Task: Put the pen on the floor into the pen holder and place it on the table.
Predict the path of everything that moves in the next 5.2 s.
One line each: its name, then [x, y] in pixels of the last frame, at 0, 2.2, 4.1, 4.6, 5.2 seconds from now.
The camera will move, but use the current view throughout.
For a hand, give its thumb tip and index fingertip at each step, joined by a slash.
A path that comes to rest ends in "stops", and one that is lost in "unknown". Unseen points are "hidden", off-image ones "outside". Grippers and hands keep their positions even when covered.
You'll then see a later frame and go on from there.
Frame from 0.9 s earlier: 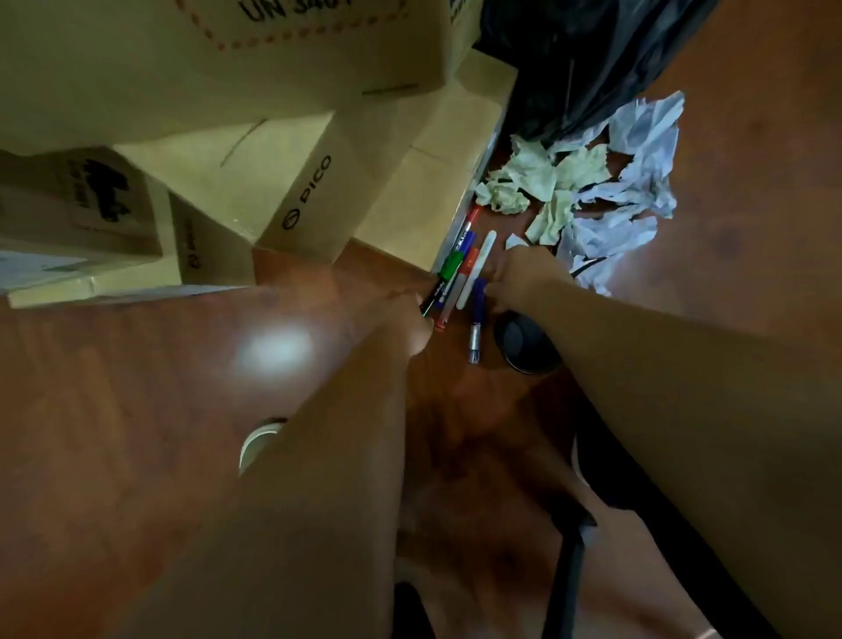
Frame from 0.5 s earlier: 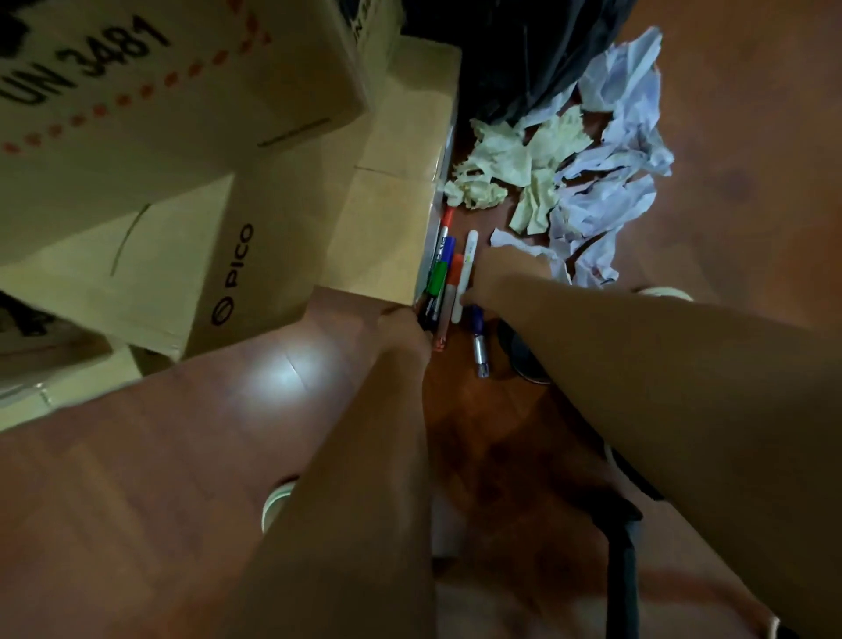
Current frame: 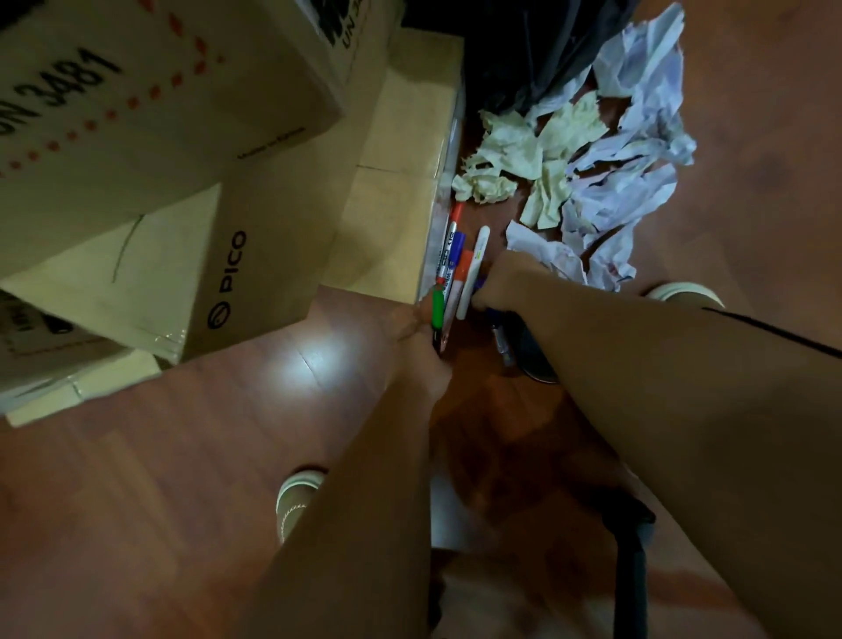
black mesh pen holder: [533, 356] [533, 356] [533, 356] [533, 356] [551, 346]
green-capped marker: [437, 318] [553, 378] stops
thick blue marker: [497, 332] hidden hidden hidden [595, 353]
white pen: [472, 271] [506, 302] [546, 331] stops
red and white pen: [455, 292] [458, 300] [524, 362] hidden hidden
red-capped marker: [449, 241] [449, 241] [465, 262] [517, 341] [533, 358]
slim blue-capped pen: [451, 266] [451, 266] [504, 295] [655, 285] [597, 340]
left hand: [449, 348]/[440, 338] [462, 331]/[455, 321] [459, 309]/[468, 291] [546, 352]/[540, 348] [523, 336]/[525, 342]
right hand: [474, 296]/[489, 293] [506, 259]/[501, 242] [495, 250]/[510, 266] [637, 242]/[648, 247] [605, 311]/[576, 328]

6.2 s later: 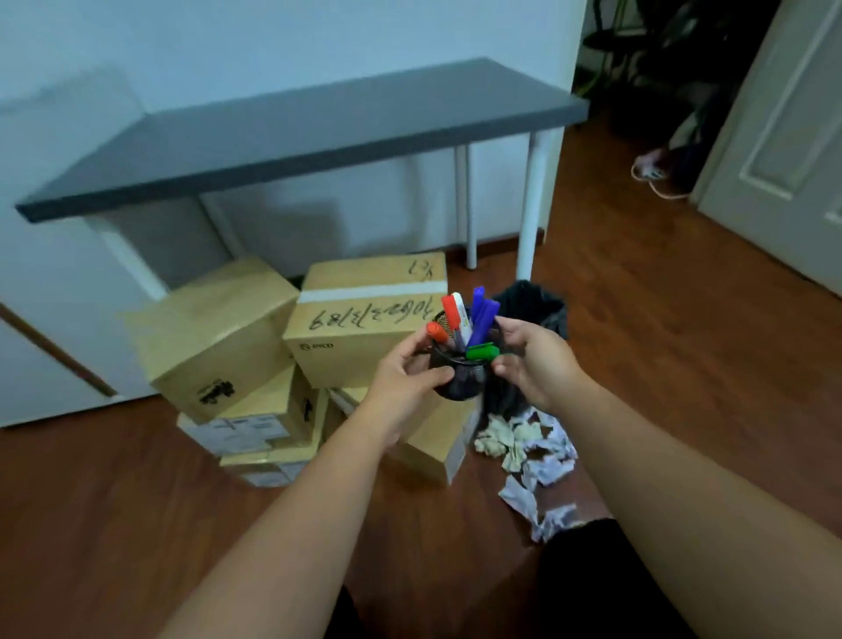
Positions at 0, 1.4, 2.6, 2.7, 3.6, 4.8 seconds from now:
black mesh pen holder: [460, 368] [18, 210] [90, 130] [82, 132] [102, 143] [157, 96]
green-capped marker: [479, 353] outside [64, 93] [56, 95] [85, 115] [142, 76]
thick blue marker: [483, 324] [26, 139] [99, 82] [92, 86] [113, 113] [161, 79]
white pen: [462, 316] outside [66, 74] [58, 79] [94, 103] [152, 70]
red and white pen: [453, 318] outside [61, 83] [54, 86] [92, 111] [146, 69]
red-capped marker: [441, 337] outside [44, 98] [36, 100] [64, 113] [129, 74]
slim blue-capped pen: [476, 304] [1, 120] [80, 64] [74, 69] [102, 97] [153, 64]
left hand: [449, 382]/[440, 337] outside [71, 117]/[77, 104] [66, 119]/[69, 106] [99, 150]/[92, 130] [153, 117]/[157, 105]
right hand: [509, 351]/[483, 324] [39, 178]/[25, 147] [125, 131]/[107, 84] [114, 133]/[102, 89] [135, 161]/[128, 129] [183, 121]/[175, 101]

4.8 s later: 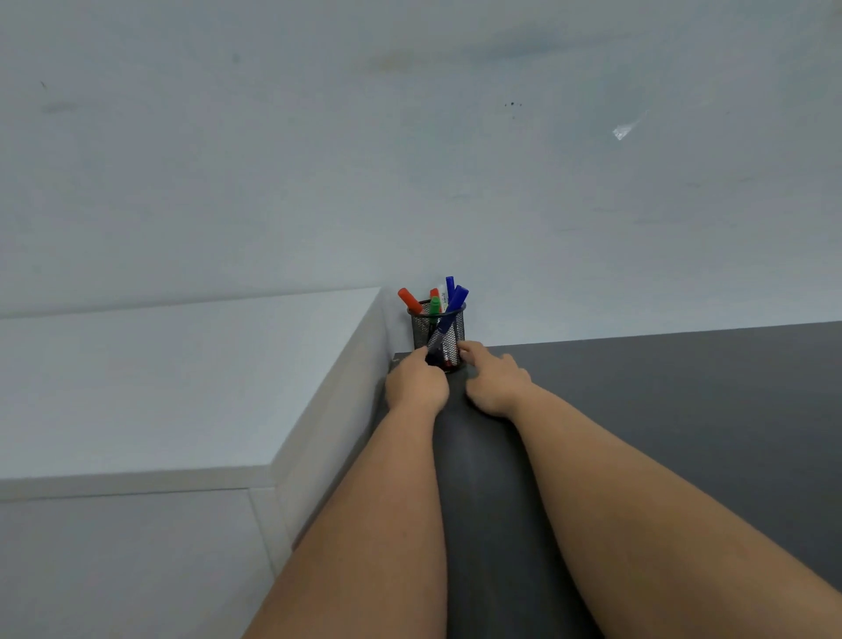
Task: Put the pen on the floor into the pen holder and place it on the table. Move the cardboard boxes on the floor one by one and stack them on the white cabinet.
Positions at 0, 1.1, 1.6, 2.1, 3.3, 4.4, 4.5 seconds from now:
left hand: [424, 370]/[425, 346] outside unknown
right hand: [474, 381]/[458, 341] outside unknown

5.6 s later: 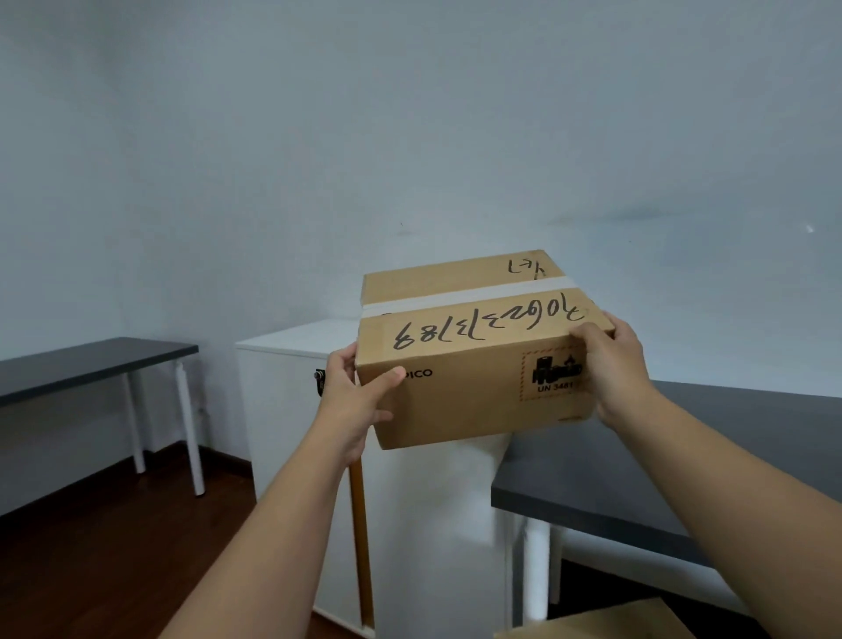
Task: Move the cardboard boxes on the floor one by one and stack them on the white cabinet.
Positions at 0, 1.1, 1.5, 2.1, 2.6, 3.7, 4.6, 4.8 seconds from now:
cardboard box with white tape: [476, 345] [398, 329] [360, 321] [296, 312] [309, 307] hidden hidden hidden
cardboard box with overlapping labels: [599, 623] [599, 623] [599, 623] [599, 623] [599, 623] [599, 623] outside outside
left hand: [399, 369]/[364, 344] [368, 336]/[339, 309] [339, 332]/[323, 314] [269, 330]/[261, 311] [281, 330]/[275, 337] [507, 421]/[519, 412] outside outside
right hand: [578, 327]/[586, 309] [422, 335]/[453, 313] [394, 341]/[413, 317] [320, 327]/[338, 308] [333, 333]/[343, 326] [621, 423]/[615, 414] outside outside

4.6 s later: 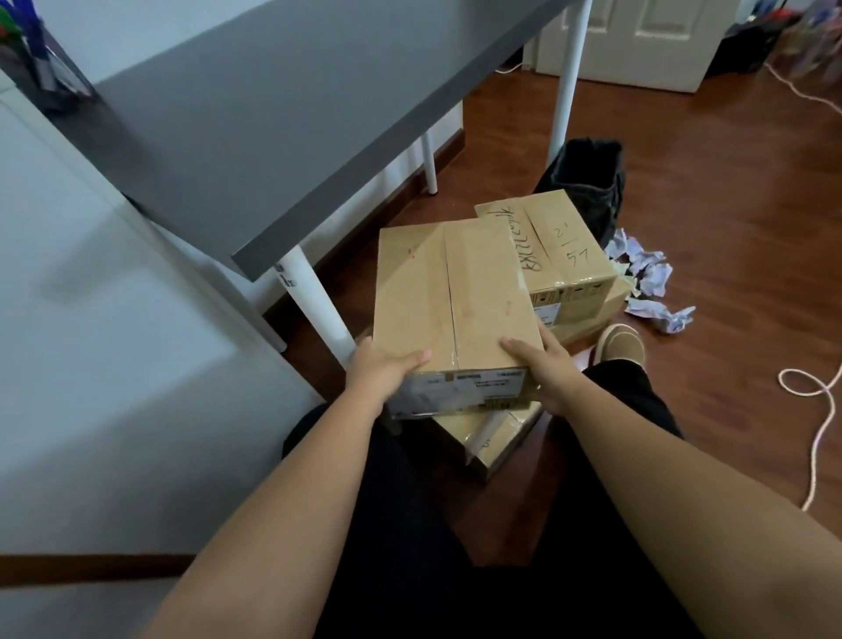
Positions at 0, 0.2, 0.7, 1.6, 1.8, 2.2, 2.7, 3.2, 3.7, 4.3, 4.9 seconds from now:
cardboard box with overlapping labels: [454, 314] [479, 293] [621, 240] hidden hidden hidden outside outside stops
cardboard box with barcode labels: hidden hidden [453, 373] [453, 373] [453, 373] [453, 373] [453, 373] [453, 373] [453, 373] [453, 373] [446, 354]
left hand: [432, 349]/[393, 338] [450, 326]/[394, 300] [551, 227]/[516, 189] unknown
right hand: [502, 342]/[518, 317] [534, 333]/[544, 313] [685, 290]/[697, 254] unknown

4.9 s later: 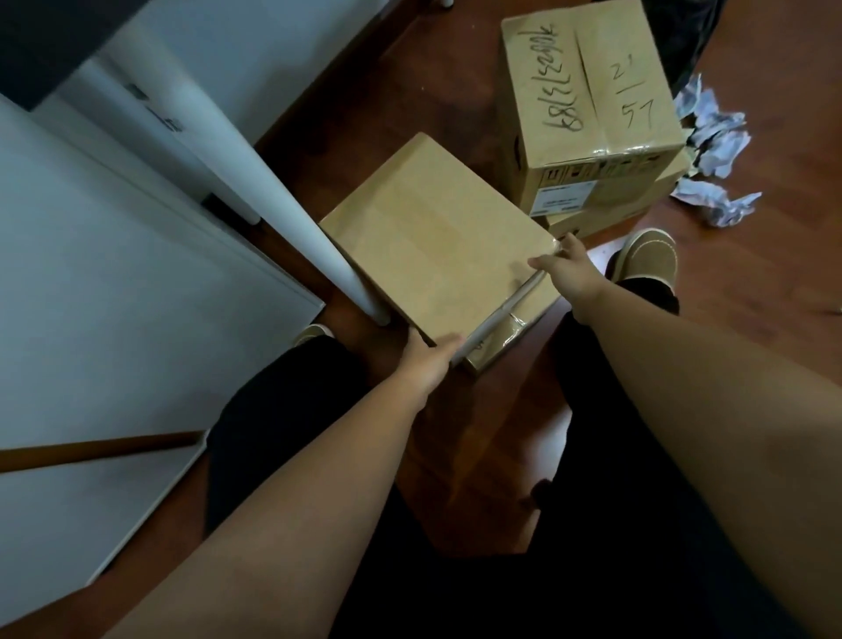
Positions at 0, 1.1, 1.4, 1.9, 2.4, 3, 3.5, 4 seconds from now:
cardboard box with barcode labels: [441, 244] [769, 106] hidden hidden hidden hidden hidden hidden
left hand: [460, 331]/[414, 325] outside unknown

